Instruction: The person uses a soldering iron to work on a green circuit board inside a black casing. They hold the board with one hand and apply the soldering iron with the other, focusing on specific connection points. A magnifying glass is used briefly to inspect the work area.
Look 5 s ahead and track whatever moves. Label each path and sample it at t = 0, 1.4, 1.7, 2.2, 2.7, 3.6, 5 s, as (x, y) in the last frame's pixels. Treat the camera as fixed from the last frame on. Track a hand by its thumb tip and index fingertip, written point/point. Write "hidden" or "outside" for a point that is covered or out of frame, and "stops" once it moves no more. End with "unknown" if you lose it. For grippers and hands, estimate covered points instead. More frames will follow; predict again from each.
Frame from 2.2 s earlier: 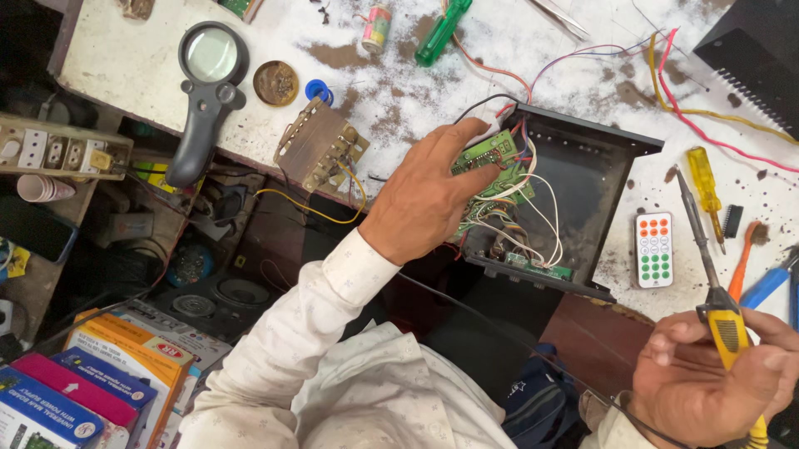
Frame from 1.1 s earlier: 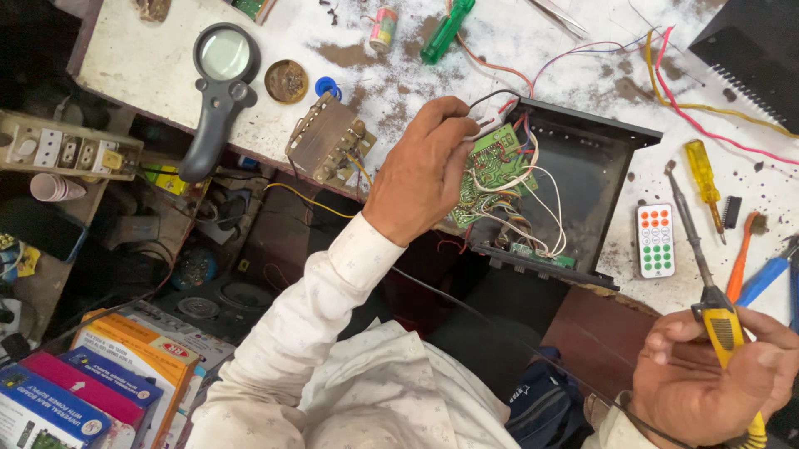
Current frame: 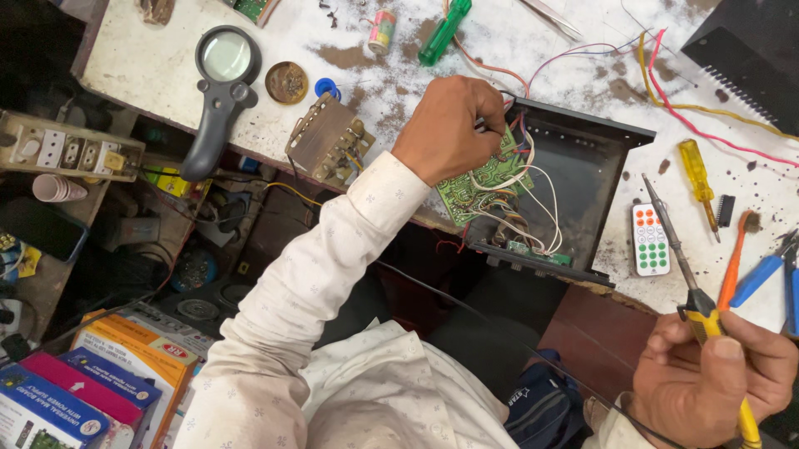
yellow soldering iron: (700, 307) (694, 323) (688, 322) (659, 308) (590, 258) (438, 147) (447, 114)
short piece of solder wire: hidden (417, 162) (408, 204) (427, 305) (330, 320) (401, 304) (366, 304)
left hand: (492, 138)/(492, 129) (420, 188)/(415, 187) (402, 204)/(401, 199) (425, 301)/(427, 295) (332, 319)/(327, 322) (395, 301)/(395, 298) (361, 300)/(361, 301)
right hand: (719, 346)/(720, 336) (744, 369)/(714, 352) (738, 353)/(702, 332) (719, 331)/(671, 315) outside (459, 163)/(461, 148) (453, 106)/(450, 105)

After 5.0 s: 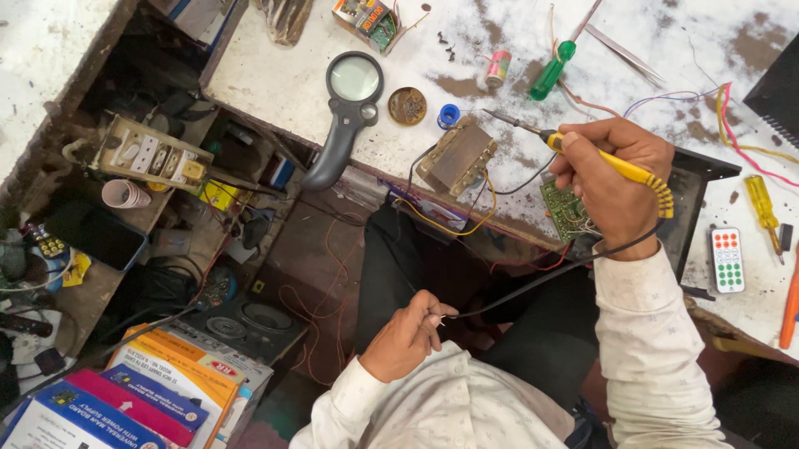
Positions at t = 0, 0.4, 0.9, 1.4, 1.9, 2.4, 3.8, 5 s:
yellow soldering iron: (562, 142) (561, 142) (713, 236) (764, 312) (673, 303) (664, 301) (663, 304) (730, 313)
short piece of solder wire: (438, 319) (438, 320) (496, 267) (587, 177) (593, 178) (592, 184) (601, 198) hidden
left hand: (433, 315)/(434, 316) (432, 316)/(433, 315) (488, 269)/(489, 263) (579, 182)/(575, 176) (586, 183)/(583, 176) (587, 190)/(583, 187) (594, 202)/(586, 197) (581, 192)/(581, 184)
right hand: (571, 136)/(564, 135) (571, 134)/(563, 132) (755, 256)/(736, 248) outside/(784, 338) (684, 326)/(692, 315) (670, 319)/(683, 303) (679, 325)/(688, 311) (755, 340)/(750, 332)

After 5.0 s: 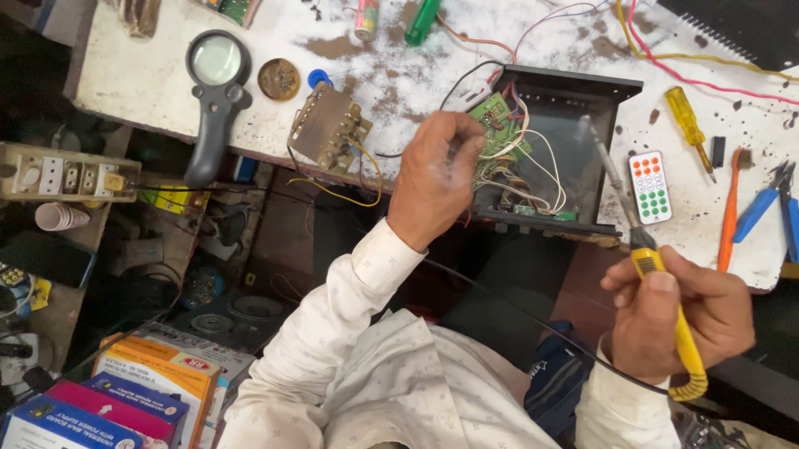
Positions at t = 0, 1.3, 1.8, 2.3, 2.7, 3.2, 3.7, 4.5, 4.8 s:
yellow soldering iron: (643, 247) (651, 252) (653, 250) (653, 227) (621, 209) (607, 173) (606, 170) (602, 176) (599, 175)
left hand: (476, 141)/(472, 132) (468, 129)/(468, 116) (475, 128)/(478, 117) stops
right hand: (665, 272)/(665, 264) (662, 256)/(622, 285) (688, 252)/(649, 266) (682, 267)/(681, 258) (661, 212)/(655, 215) (638, 160)/(630, 174) (638, 154)/(628, 169) (632, 165)/(626, 171) (628, 164)/(623, 169)

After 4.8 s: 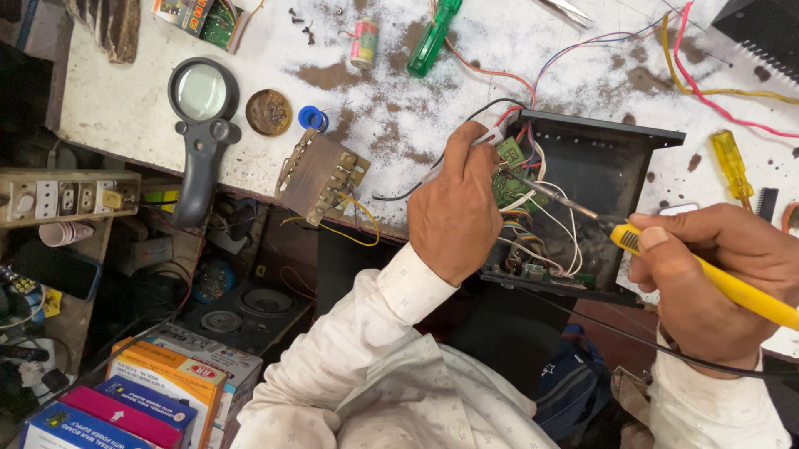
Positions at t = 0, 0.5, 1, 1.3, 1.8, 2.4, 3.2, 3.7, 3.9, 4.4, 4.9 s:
yellow soldering iron: (623, 233) (619, 236) (639, 239) (646, 243) (661, 255) (670, 265) (659, 255) (660, 228) (660, 230) (673, 231) (677, 229)
green circuit board: (508, 176) (508, 176) (508, 176) (508, 176) (509, 176) (507, 176) (507, 176) (488, 176) (488, 176) (501, 182) (504, 180)
left hand: (486, 174)/(489, 156) (491, 170)/(489, 158) (486, 172)/(489, 156) (489, 168)/(487, 156) (486, 169)/(488, 155) (489, 169)/(486, 158) (487, 168)/(487, 153) (489, 229)/(507, 204) (489, 232)/(506, 210) (469, 202)/(476, 183) (482, 170)/(484, 160)
right hand: (658, 227)/(652, 230) (653, 231)/(648, 230) (681, 232)/(670, 242) (694, 241)/(685, 250) (709, 259)/(698, 263) (720, 279)/(711, 284) (713, 264)/(703, 267) (688, 263)/(685, 255) (692, 261)/(688, 256) (705, 267)/(704, 253) (710, 267)/(707, 253)

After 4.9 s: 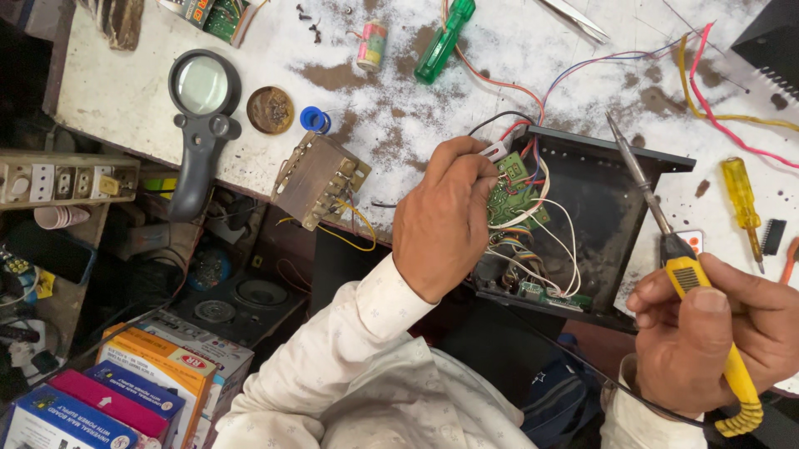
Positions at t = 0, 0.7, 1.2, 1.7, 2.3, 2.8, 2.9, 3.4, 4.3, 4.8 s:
yellow soldering iron: (679, 256) (617, 287) (614, 281) (660, 279) (576, 149) (579, 124) (579, 123) (585, 123) (568, 107) (573, 112)
right hand: (711, 298)/(708, 282) (655, 292)/(649, 290) (648, 281)/(648, 277) (709, 290)/(698, 293) (532, 212)/(553, 192) (525, 184)/(550, 164) (527, 183)/(551, 165) (527, 179)/(554, 164) (523, 182)/(548, 154) (519, 184)/(548, 158)

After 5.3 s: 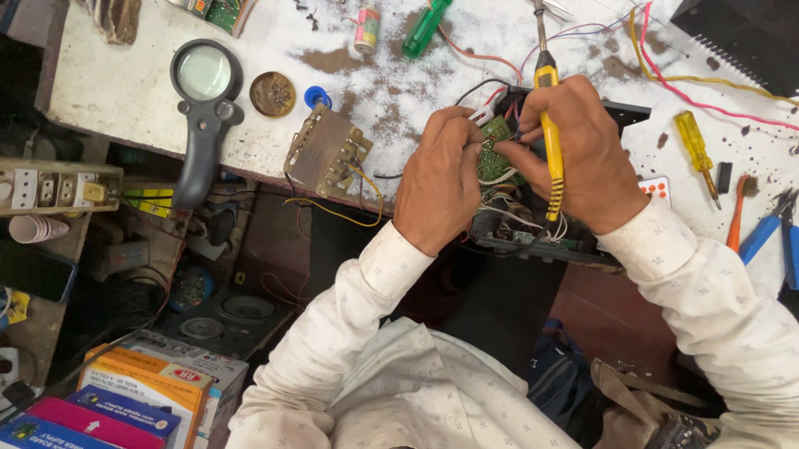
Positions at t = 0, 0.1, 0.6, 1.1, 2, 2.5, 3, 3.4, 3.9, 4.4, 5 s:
yellow soldering iron: (546, 72) (557, 72) (551, 93) (527, 105) (667, 136) (643, 203) (595, 171) (555, 195) (637, 204) (635, 215) (585, 237)
green circuit board: (493, 153) (495, 153) (491, 153) (489, 151) (498, 156) (497, 157) (479, 155) (479, 155) (487, 172) stops
short piece of solder wire: hidden hidden hidden hidden hidden hidden (512, 188) (503, 209) (496, 143) stops
left hand: (473, 148)/(472, 136) (471, 148)/(471, 137) (465, 152)/(467, 139) (466, 149)/(463, 138) (479, 147)/(478, 139) (479, 150)/(484, 136) (501, 192)/(501, 179) (497, 220)/(498, 210) (485, 144)/(487, 132) stops
right hand: (505, 148)/(531, 117) (521, 134)/(543, 112) (513, 159)/(538, 135) (508, 163)/(518, 142) (632, 218)/(658, 166) (660, 249)/(667, 221) (530, 211)/(548, 191) (508, 223)/(518, 211) (584, 225)/(592, 214) (621, 255)/(652, 225) (604, 252)/(604, 242)

